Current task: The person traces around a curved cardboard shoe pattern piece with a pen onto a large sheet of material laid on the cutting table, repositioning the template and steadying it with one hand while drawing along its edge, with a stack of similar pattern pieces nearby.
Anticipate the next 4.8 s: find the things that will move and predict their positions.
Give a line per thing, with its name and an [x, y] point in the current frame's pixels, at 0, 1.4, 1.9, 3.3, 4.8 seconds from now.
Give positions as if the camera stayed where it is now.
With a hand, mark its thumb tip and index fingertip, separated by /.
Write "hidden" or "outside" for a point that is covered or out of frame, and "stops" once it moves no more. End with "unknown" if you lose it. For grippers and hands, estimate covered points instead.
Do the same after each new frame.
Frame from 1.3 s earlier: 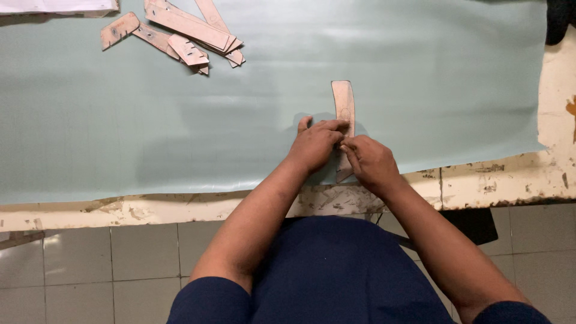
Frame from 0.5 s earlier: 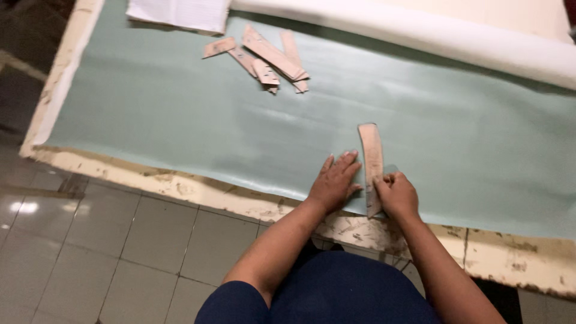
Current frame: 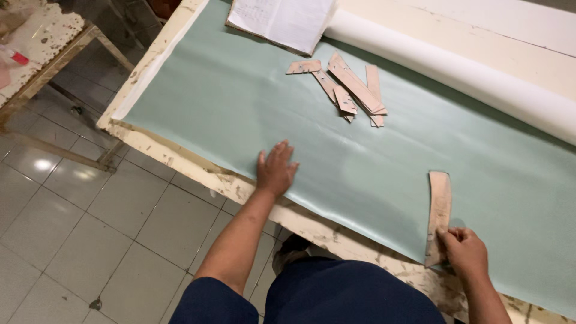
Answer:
curved cardboard pattern piece: [440, 217] [453, 230] [454, 230] [445, 224] [481, 240]
left hand: [298, 162]/[292, 145] [246, 125]/[241, 110] [262, 135]/[257, 120] [350, 198]/[352, 180] [428, 259]/[427, 217]
right hand: [440, 229]/[448, 232] [451, 238]/[460, 243] [452, 240]/[461, 245] [444, 235]/[453, 241] [492, 235]/[492, 228]

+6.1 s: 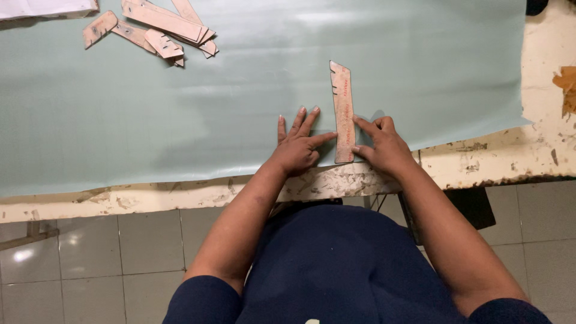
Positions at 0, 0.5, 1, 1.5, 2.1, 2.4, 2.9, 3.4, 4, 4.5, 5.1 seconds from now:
left hand: [310, 154]/[335, 136] [311, 153]/[336, 135] [311, 153]/[336, 135] [319, 154]/[336, 135] [343, 153]/[346, 139] [347, 152]/[344, 127] [352, 150]/[351, 135] [349, 141]/[352, 130] [345, 141]/[353, 116] [342, 143]/[351, 117] [340, 138]/[347, 123]
right hand: [354, 151]/[355, 117] [355, 151]/[355, 117] [354, 150]/[356, 117] [354, 151]/[356, 118] [358, 114]/[361, 105] [339, 110]/[343, 110] [336, 99]/[338, 96] [340, 84]/[341, 83] [337, 63]/[340, 62] [338, 54]/[338, 53] [358, 73]/[360, 71]

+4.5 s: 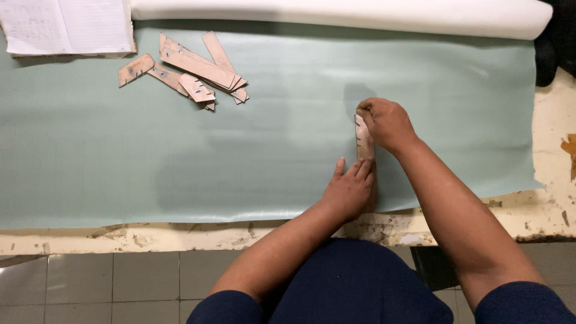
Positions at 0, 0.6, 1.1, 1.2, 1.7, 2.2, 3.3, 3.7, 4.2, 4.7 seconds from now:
curved cardboard pattern piece: [366, 158] [366, 159] [367, 161] [367, 160] [367, 162] [365, 163] [401, 153] [386, 160] stops
small thin pen: hidden [385, 129] [380, 213] [380, 213] [367, 217] hidden hidden [400, 185] [401, 194] [401, 194]
left hand: [361, 192]/[370, 168] [358, 187]/[366, 172] [357, 188]/[365, 174] [357, 192]/[365, 174] [355, 186]/[363, 175] [355, 178]/[364, 175] [369, 180]/[367, 150] [367, 204]/[356, 172] [373, 205]/[373, 173] [374, 206]/[372, 173]
right hand: [362, 111]/[361, 109] [381, 130]/[382, 127] [385, 219]/[385, 213] [386, 221]/[385, 215] [367, 223]/[365, 217] [374, 184]/[375, 180] [409, 180]/[405, 175] [387, 191]/[399, 182] [390, 202]/[393, 181] [391, 201]/[392, 182]

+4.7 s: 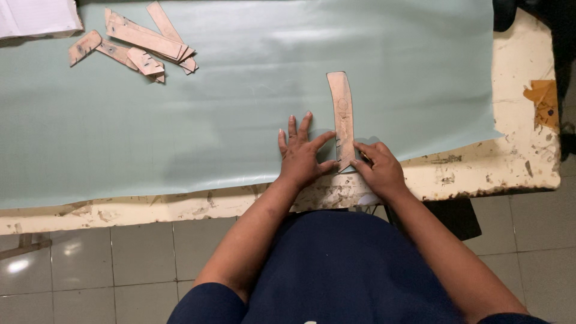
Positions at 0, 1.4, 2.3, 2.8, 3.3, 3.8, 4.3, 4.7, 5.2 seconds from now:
small thin pen: [364, 155] [363, 155] [366, 118] [356, 99] [347, 81] [339, 63] [364, 101] [367, 159] [350, 175]
left hand: [337, 168]/[333, 135] [338, 168]/[334, 136] [340, 163]/[340, 146] [347, 171]/[344, 160] [349, 150]/[351, 145] [344, 148]/[347, 143] [338, 151]/[346, 137] [339, 159]/[342, 123] [336, 145]/[341, 126]
right hand: [354, 162]/[355, 144] [352, 163]/[355, 144] [359, 121]/[360, 120] [331, 126]/[335, 127] [328, 80]/[331, 78] [335, 66]/[336, 64] [358, 102]/[361, 100] [364, 161]/[365, 158] [346, 178]/[346, 173]

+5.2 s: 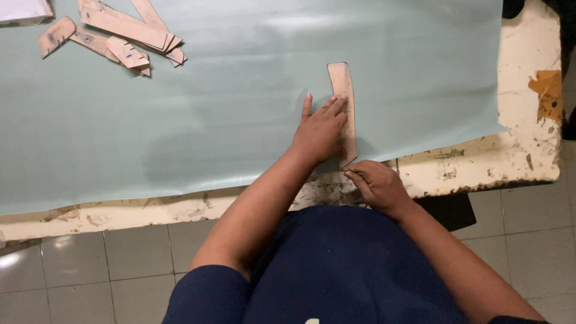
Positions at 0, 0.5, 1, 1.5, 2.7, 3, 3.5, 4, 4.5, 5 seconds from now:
curved cardboard pattern piece: [347, 115] [348, 116] [348, 116] [348, 115] [383, 112] [372, 115] [368, 114] [366, 110] stops
small thin pen: [352, 172] [354, 157] [355, 140] hidden [403, 97] [395, 112] [386, 136] [387, 131] [386, 135] [385, 135]
left hand: [335, 140]/[341, 120] [335, 125]/[338, 124] [334, 124]/[340, 126] [334, 121]/[341, 123] [336, 140]/[334, 101] [337, 142]/[335, 101] [340, 163]/[350, 153] [354, 177]/[359, 160] [345, 166]/[343, 161] [345, 168]/[344, 164]
right hand: [348, 175]/[347, 170] [352, 160]/[351, 155] [349, 142]/[351, 138] [345, 137]/[347, 132] [390, 105]/[393, 94] [378, 127]/[389, 108] [378, 162]/[379, 124] [377, 150]/[379, 118] [375, 156]/[376, 123] [374, 156]/[375, 123]

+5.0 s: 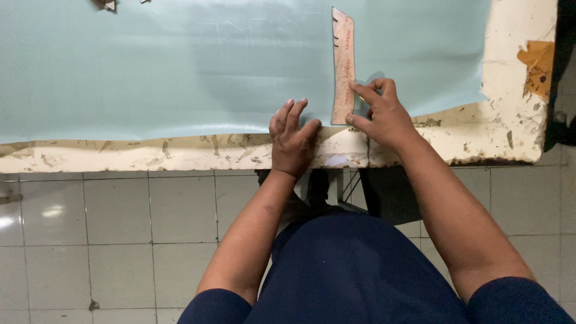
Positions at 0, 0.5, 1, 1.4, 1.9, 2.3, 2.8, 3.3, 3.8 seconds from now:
small thin pen: [362, 99] [361, 101] [362, 101] [364, 100] [363, 100] [363, 101] [364, 101] [348, 60] hidden
left hand: [318, 130]/[316, 126] [319, 133]/[327, 124] [331, 125]/[329, 109] [332, 124]/[338, 95] [332, 124]/[338, 96] [331, 122]/[337, 97] [329, 121]/[344, 101] [349, 124]/[344, 99] [357, 114]/[352, 96]
right hand: [348, 121]/[354, 86] [349, 121]/[352, 90] [349, 121]/[352, 88] [349, 122]/[357, 87] [350, 122]/[357, 88] [351, 120]/[355, 89] [352, 121]/[356, 88] [349, 67]/[351, 66] [336, 64]/[336, 62]

